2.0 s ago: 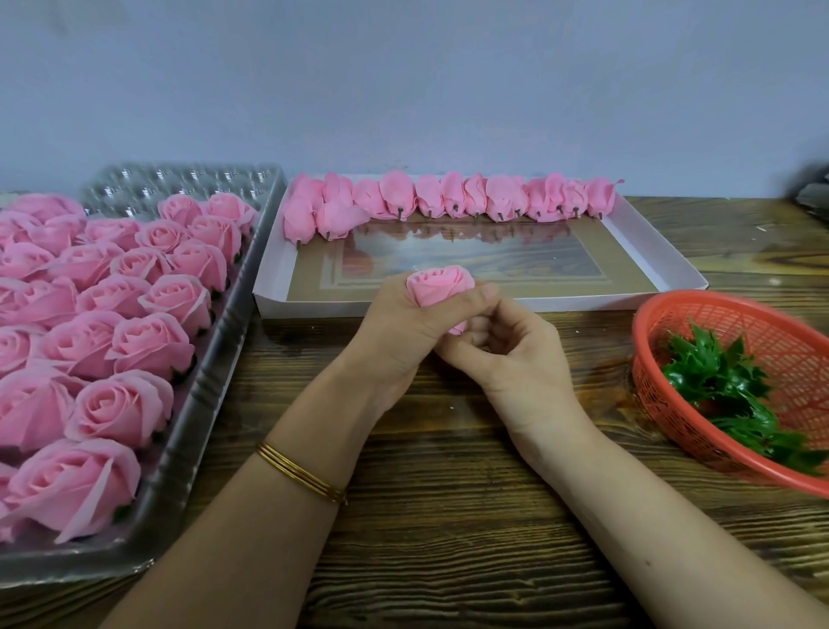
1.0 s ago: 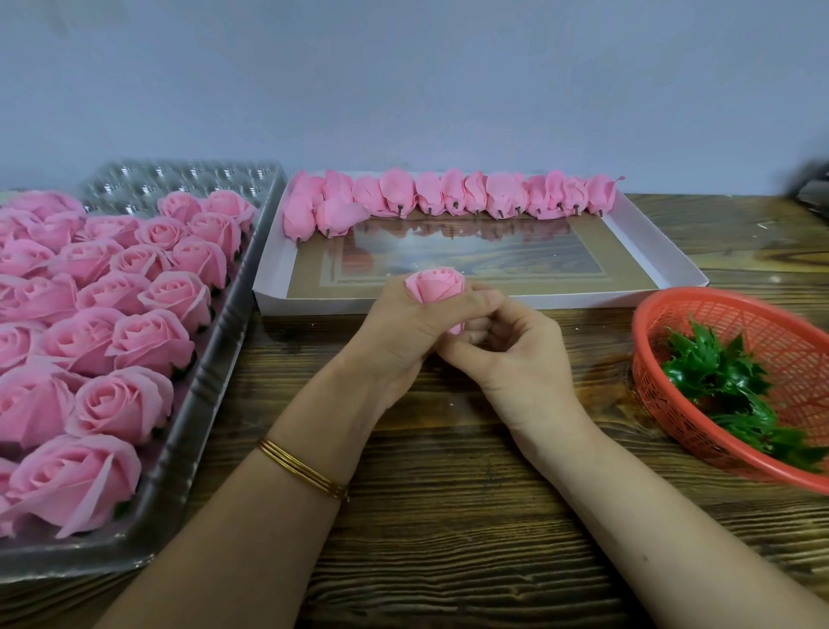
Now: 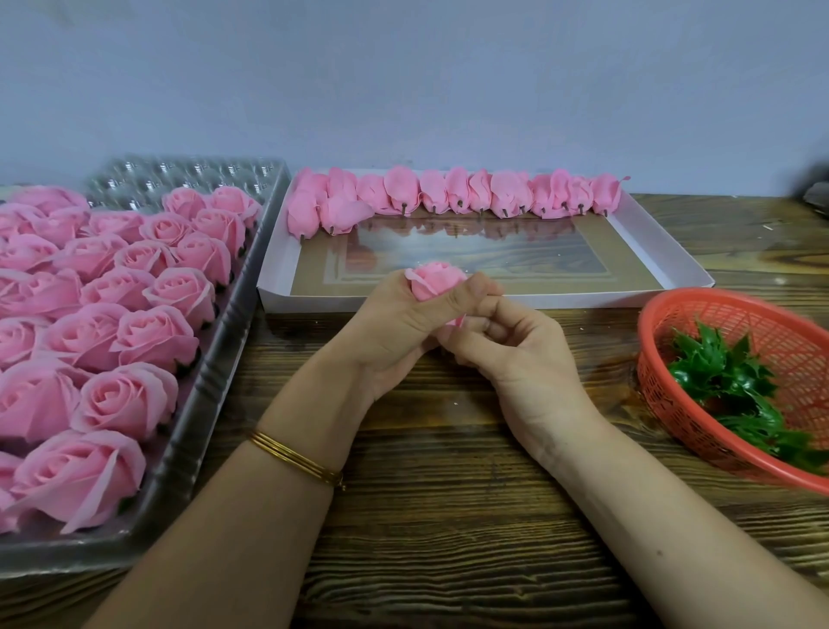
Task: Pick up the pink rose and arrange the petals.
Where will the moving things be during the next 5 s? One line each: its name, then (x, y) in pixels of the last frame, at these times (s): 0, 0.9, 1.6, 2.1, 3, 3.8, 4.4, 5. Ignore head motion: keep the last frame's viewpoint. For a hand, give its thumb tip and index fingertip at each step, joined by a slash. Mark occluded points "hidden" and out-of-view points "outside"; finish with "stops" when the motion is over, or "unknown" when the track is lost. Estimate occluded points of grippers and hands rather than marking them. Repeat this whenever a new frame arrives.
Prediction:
pink rose: (437, 283) (460, 304) (459, 311) (461, 307) (450, 284) (447, 287) (450, 287) (464, 305)
left hand: (491, 289)/(502, 298) (505, 329)/(492, 314) (498, 353)/(501, 337) (515, 320)/(504, 334) (519, 293)/(499, 301) (504, 292)/(492, 305) (508, 305)/(498, 306) (507, 321)/(495, 309)
right hand: (433, 335)/(438, 314) (479, 290)/(476, 291) (462, 311)/(474, 293) (493, 289)/(487, 302) (430, 337)/(454, 274) (434, 343)/(441, 306) (440, 336)/(430, 310) (474, 288)/(476, 292)

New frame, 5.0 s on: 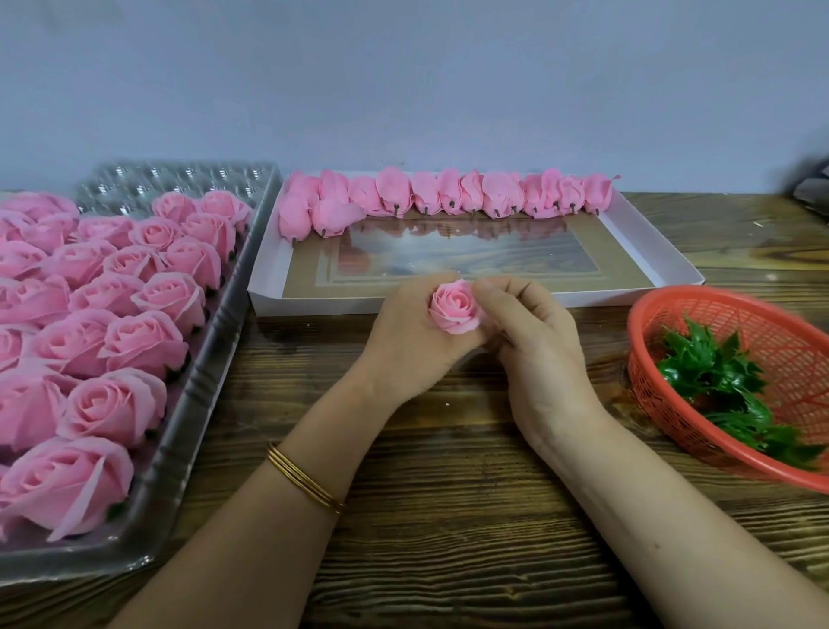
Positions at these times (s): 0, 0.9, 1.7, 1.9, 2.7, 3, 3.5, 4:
pink rose: (455, 306) (453, 313) (431, 285) (437, 285) stops
left hand: (498, 322)/(485, 309) (490, 332)/(470, 321) (480, 296)/(448, 298) (485, 295)/(463, 289) (501, 307)/(489, 296) (500, 297)/(495, 298) (498, 297)/(496, 297) (494, 289)/(487, 300)
right hand: (464, 289)/(466, 293) (456, 305)/(462, 301) (467, 341)/(463, 322) (427, 351)/(439, 309) (428, 341)/(437, 277) (428, 344)/(433, 288) (434, 339)/(432, 288) (429, 341)/(440, 301)

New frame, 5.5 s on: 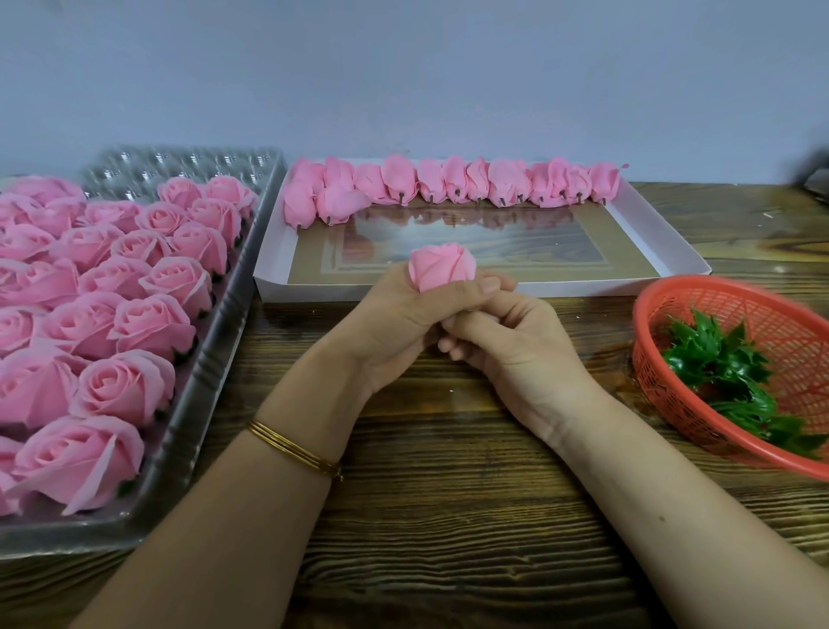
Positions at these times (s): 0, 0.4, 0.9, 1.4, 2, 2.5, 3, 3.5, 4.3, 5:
pink rose: (442, 268) (448, 277) (461, 298) (457, 300) (443, 272) (442, 273) (440, 274) (438, 274) stops
left hand: (491, 287)/(506, 290) (492, 294)/(500, 287) (500, 322)/(485, 321) (495, 325)/(486, 326) (492, 278)/(486, 289) (498, 280)/(487, 294) (515, 302)/(498, 300) (491, 281)/(505, 296) (491, 288)/(506, 296) (481, 278)/(495, 301)
right hand: (438, 319)/(437, 321) (486, 279)/(449, 280) (465, 283)/(442, 294) (458, 296)/(446, 304) (439, 333)/(445, 302) (445, 328)/(446, 330) (435, 332)/(433, 300) (435, 326)/(434, 322) (437, 321)/(430, 323) (432, 325)/(426, 321)

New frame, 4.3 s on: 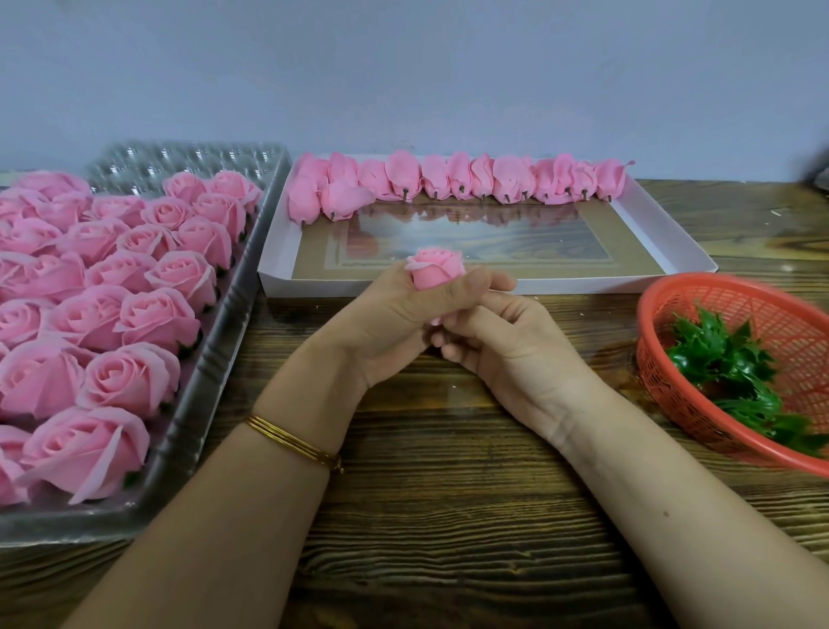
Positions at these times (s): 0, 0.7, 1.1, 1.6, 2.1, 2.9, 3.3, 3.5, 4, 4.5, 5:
pink rose: (435, 271) (436, 273) (434, 274) (451, 276) (462, 293) (461, 294) (451, 273) (450, 269) stops
left hand: (495, 283)/(510, 292) (485, 274)/(498, 297) (483, 259)/(499, 288) (487, 279)/(468, 302) (498, 298)/(484, 300) (495, 293)/(492, 303) (490, 263)/(465, 299) (492, 265)/(467, 290) (498, 260)/(492, 283) (497, 264)/(483, 291) (498, 258)/(493, 275)
right hand: (440, 317)/(433, 319) (435, 321)/(429, 317) (436, 338)/(427, 299) (493, 268)/(481, 275) (468, 280)/(465, 281) (466, 283)/(468, 286) (477, 311)/(466, 295) (454, 330)/(461, 294) (436, 323)/(448, 293) (434, 327)/(432, 292) (432, 327)/(442, 291)

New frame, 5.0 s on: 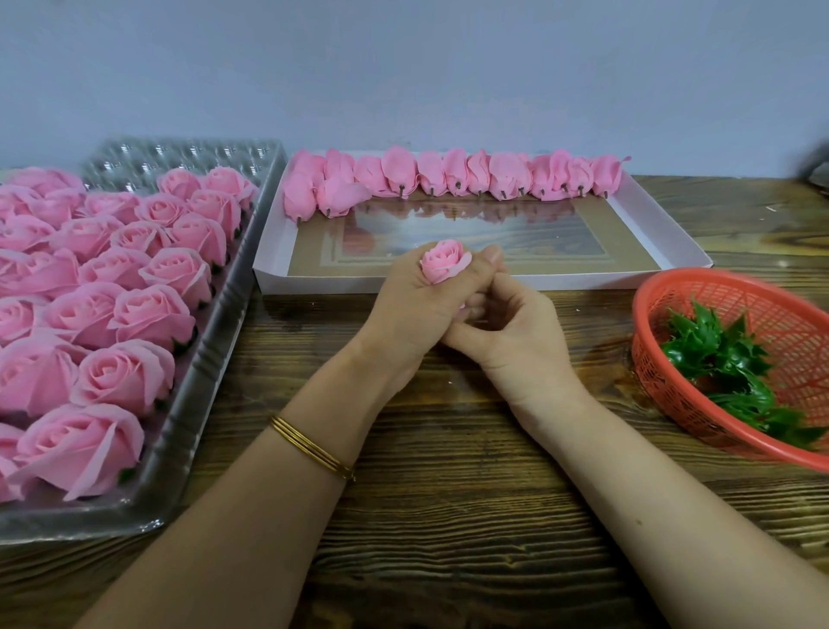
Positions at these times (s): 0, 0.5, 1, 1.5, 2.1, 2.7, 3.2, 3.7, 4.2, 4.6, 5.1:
pink rose: (444, 262) (444, 262) (451, 263) (450, 264) (449, 264) (442, 264) (447, 265) (449, 269) (463, 286) (462, 289) (458, 277)
left hand: (493, 253)/(489, 271) (488, 254)/(495, 273) (493, 257)/(493, 280) (492, 255)/(484, 280) (497, 258)/(502, 274) (497, 265)/(496, 271) (502, 265)/(490, 277) (490, 272)/(474, 286) (508, 310)/(476, 290) (502, 308)/(464, 284) (499, 290)/(459, 273)
right hand: (428, 323)/(438, 287) (434, 315)/(433, 292) (432, 316)/(438, 281) (434, 315)/(445, 281) (434, 316)/(435, 290) (437, 322)/(439, 296) (434, 320)/(451, 304) (498, 282)/(505, 269) (469, 272)/(476, 269) (465, 278)/(475, 274) (501, 274)/(479, 273)

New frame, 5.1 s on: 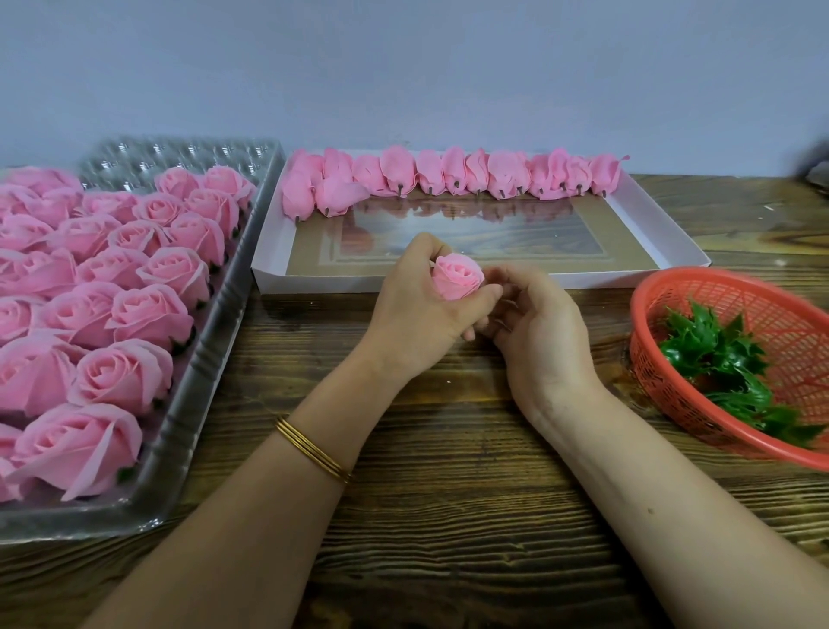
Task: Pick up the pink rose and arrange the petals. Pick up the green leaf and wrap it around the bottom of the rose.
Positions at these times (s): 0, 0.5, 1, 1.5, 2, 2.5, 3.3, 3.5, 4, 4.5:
pink rose: (456, 276) (449, 271) (448, 271) (445, 270) (443, 270) (442, 269) (440, 268) stops
green plastic leaf: hidden hidden hidden hidden (690, 349) (693, 331) (682, 316) (688, 303) (724, 272) (664, 242)
left hand: (497, 289)/(457, 272) (491, 274)/(451, 269) (489, 277)/(461, 270) (487, 277)/(463, 284) (485, 275)/(460, 283) (483, 276)/(462, 281) (484, 275)/(461, 279) (482, 275)/(462, 279) (479, 273)/(457, 279) (476, 267)/(460, 279)
right hand: (499, 273)/(477, 272) (527, 254)/(526, 231) (645, 283)/(649, 274) (648, 330)/(664, 318) (663, 328)/(664, 330) (683, 311)/(683, 308) (672, 332)/(691, 342) (657, 339)/(674, 328) (688, 290)/(706, 287) (612, 254)/(659, 195)

